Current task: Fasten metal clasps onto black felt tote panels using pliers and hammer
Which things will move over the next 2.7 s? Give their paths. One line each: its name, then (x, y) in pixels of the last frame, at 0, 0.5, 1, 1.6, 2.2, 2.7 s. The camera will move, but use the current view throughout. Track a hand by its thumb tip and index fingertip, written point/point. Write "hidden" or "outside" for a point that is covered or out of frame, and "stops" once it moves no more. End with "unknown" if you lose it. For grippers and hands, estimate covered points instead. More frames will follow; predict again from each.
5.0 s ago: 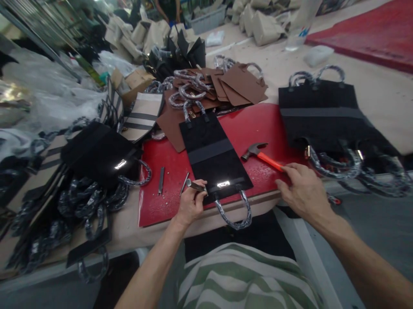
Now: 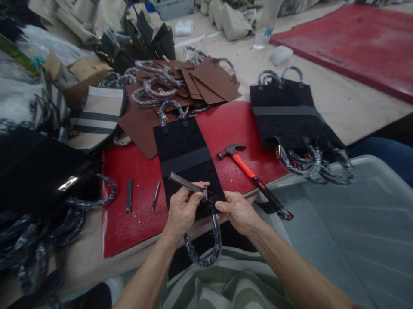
black felt tote panel with handles: (186, 164) (185, 165) (184, 166) (183, 165) (182, 167) (182, 172)
claw hammer with orange and black handle: (252, 176) (252, 176) (252, 176) (252, 176) (252, 176) (256, 184)
metal setting punch bar: (187, 184) (191, 184) (188, 180) (191, 183) (211, 189) (212, 190)
left hand: (201, 191)/(204, 187) (204, 192)/(207, 187) (201, 187)/(204, 183) (203, 191)/(207, 184) (211, 193)/(215, 186) (213, 195)/(218, 189)
right hand: (213, 205)/(214, 204) (213, 204)/(214, 205) (217, 211)/(216, 208) (215, 206)/(215, 206) (223, 201)/(218, 201) (255, 187)/(256, 182)

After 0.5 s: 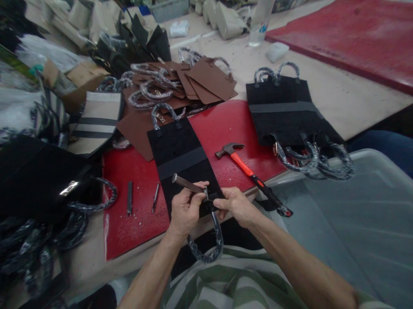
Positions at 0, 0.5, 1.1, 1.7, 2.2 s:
metal setting punch bar: (189, 185) (186, 180) (189, 184) (209, 188) (210, 189)
left hand: (202, 192)/(205, 187) (199, 187)/(202, 183) (201, 191)/(205, 184) (210, 192)/(213, 185) (212, 194)/(216, 188)
right hand: (212, 204)/(213, 204) (215, 210)/(214, 207) (213, 206)/(213, 205) (222, 201)/(217, 200) (253, 185)/(254, 181)

